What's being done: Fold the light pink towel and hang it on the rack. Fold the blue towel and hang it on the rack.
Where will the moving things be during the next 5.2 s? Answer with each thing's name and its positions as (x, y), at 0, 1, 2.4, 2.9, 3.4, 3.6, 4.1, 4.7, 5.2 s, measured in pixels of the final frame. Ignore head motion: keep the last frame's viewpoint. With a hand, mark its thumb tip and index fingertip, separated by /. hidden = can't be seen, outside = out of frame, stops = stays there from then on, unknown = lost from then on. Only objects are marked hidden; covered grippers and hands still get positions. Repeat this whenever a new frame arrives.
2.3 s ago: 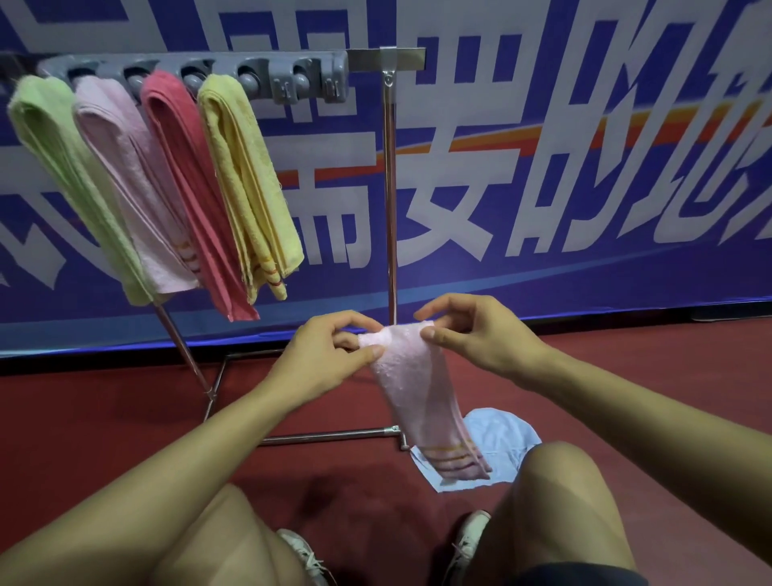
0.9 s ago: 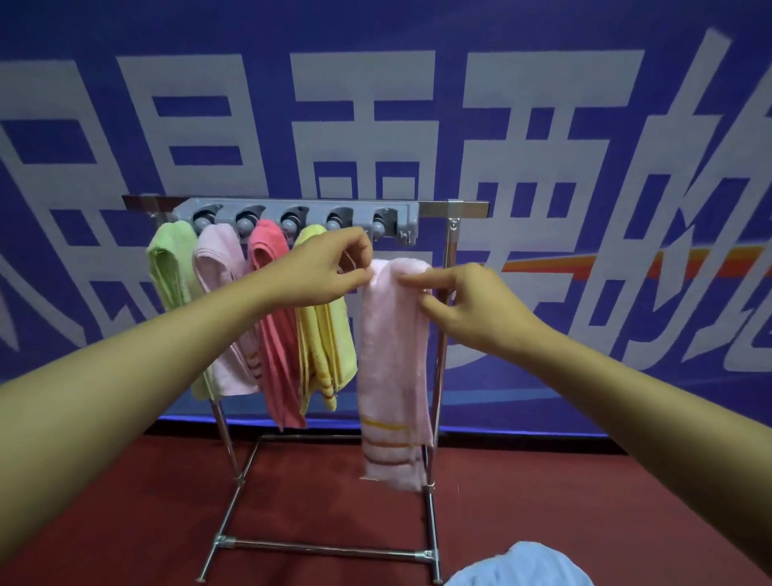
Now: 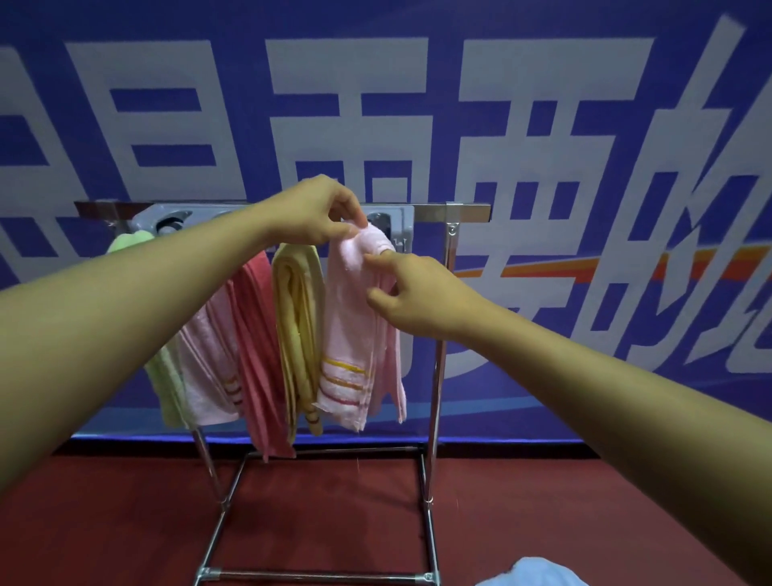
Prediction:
light blue towel: (533, 575) (533, 575) (533, 575) (533, 575) outside outside outside outside outside
left hand: (353, 230)/(364, 227) (342, 239)/(359, 244) unknown
right hand: (368, 285)/(357, 253) (359, 302)/(342, 256) outside outside outside (479, 531)/(475, 534) (535, 506)/(516, 500) outside/(487, 561) (536, 566)/(502, 557)

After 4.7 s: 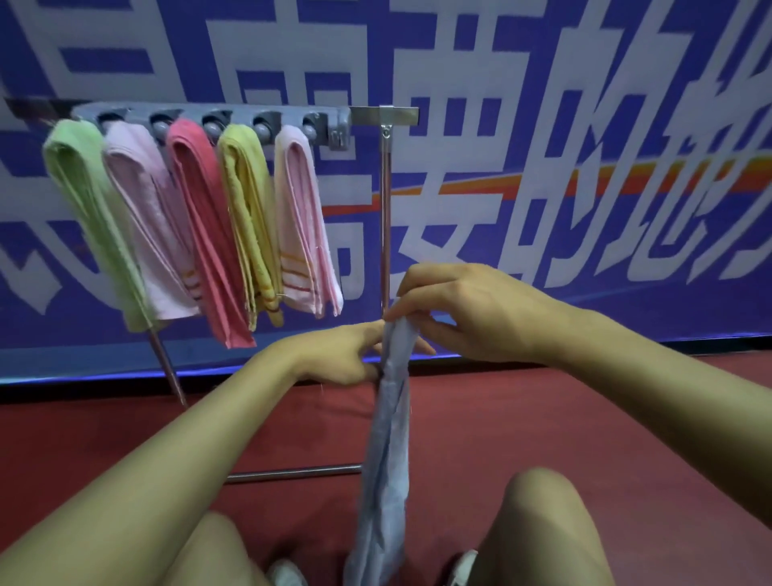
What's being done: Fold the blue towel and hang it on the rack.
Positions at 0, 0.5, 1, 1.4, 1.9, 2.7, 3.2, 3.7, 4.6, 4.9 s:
light blue towel: (385, 459) (407, 450) (391, 418) (393, 400) (415, 415) (377, 421) (414, 421) (408, 418) (361, 418) (364, 407)
left hand: (381, 369)/(421, 350) (391, 376)/(405, 358) (402, 369)/(412, 346) (370, 389)/(345, 397) (374, 347)/(378, 329) (383, 330)/(392, 329) (335, 382)/(349, 380) (359, 324)/(340, 341) (350, 288)/(316, 319) (342, 298)/(298, 323)
right hand: (410, 316)/(390, 317) (421, 309)/(400, 311) (438, 310)/(418, 310) (444, 282)/(421, 276) (450, 307)/(430, 301) (402, 359)/(416, 365) (429, 331)/(429, 336) (436, 366)/(424, 366) (397, 367)/(415, 361) (421, 358)/(429, 352)

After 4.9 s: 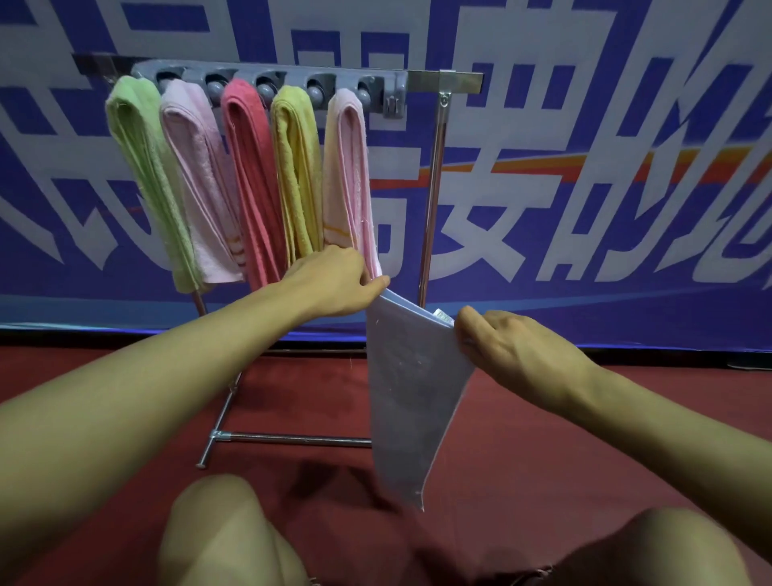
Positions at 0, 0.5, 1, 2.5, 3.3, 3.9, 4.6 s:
light blue towel: (413, 393) (411, 411) (408, 419) (423, 422) (421, 361) (439, 378) (469, 449)
left hand: (388, 276)/(341, 298) (409, 299)/(386, 289) (400, 328)/(429, 317) (423, 341)/(408, 308) (401, 266)/(394, 267) (410, 434)/(419, 397) (463, 407)/(486, 390)
right hand: (468, 346)/(479, 341) (434, 366)/(419, 363) (438, 312)/(435, 280) (445, 302)/(462, 300) (466, 267)/(471, 260) (461, 244)/(465, 229) (499, 349)/(483, 303)

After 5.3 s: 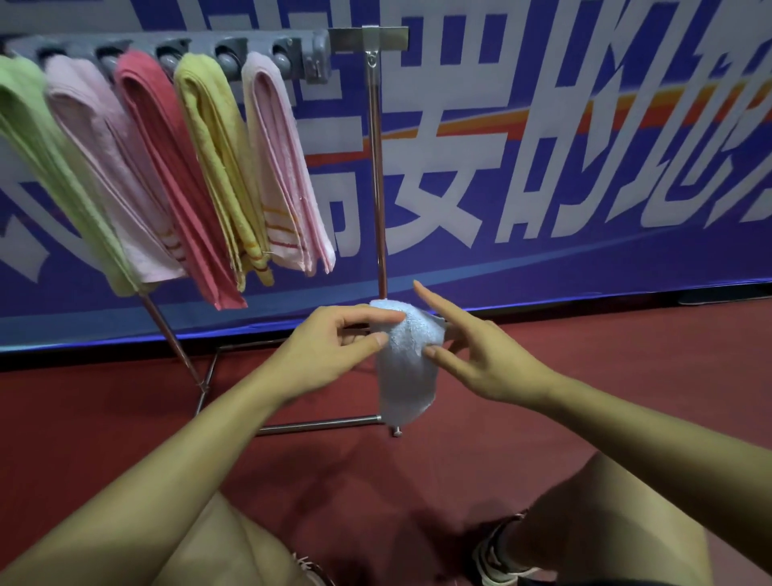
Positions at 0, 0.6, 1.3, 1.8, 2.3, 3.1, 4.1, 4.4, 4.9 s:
light blue towel: (408, 365) (437, 406) (388, 377) (380, 375) (372, 380) (365, 339) (331, 141) (323, 143) (320, 150)
left hand: (380, 337)/(401, 318) (388, 347)/(392, 308) (365, 310)/(369, 295) (365, 331)/(362, 294) (362, 318)/(357, 289) (345, 259)/(354, 248) (323, 17)/(341, 21) (311, 29)/(331, 33) (316, 52)/(337, 48)
right hand: (426, 347)/(420, 278) (429, 333)/(406, 319) (403, 361)/(388, 318) (395, 301)/(387, 284) (386, 311)/(374, 290) (390, 274)/(371, 258) (344, 107)/(325, 97) (332, 115)/(317, 107) (315, 101)/(315, 98)

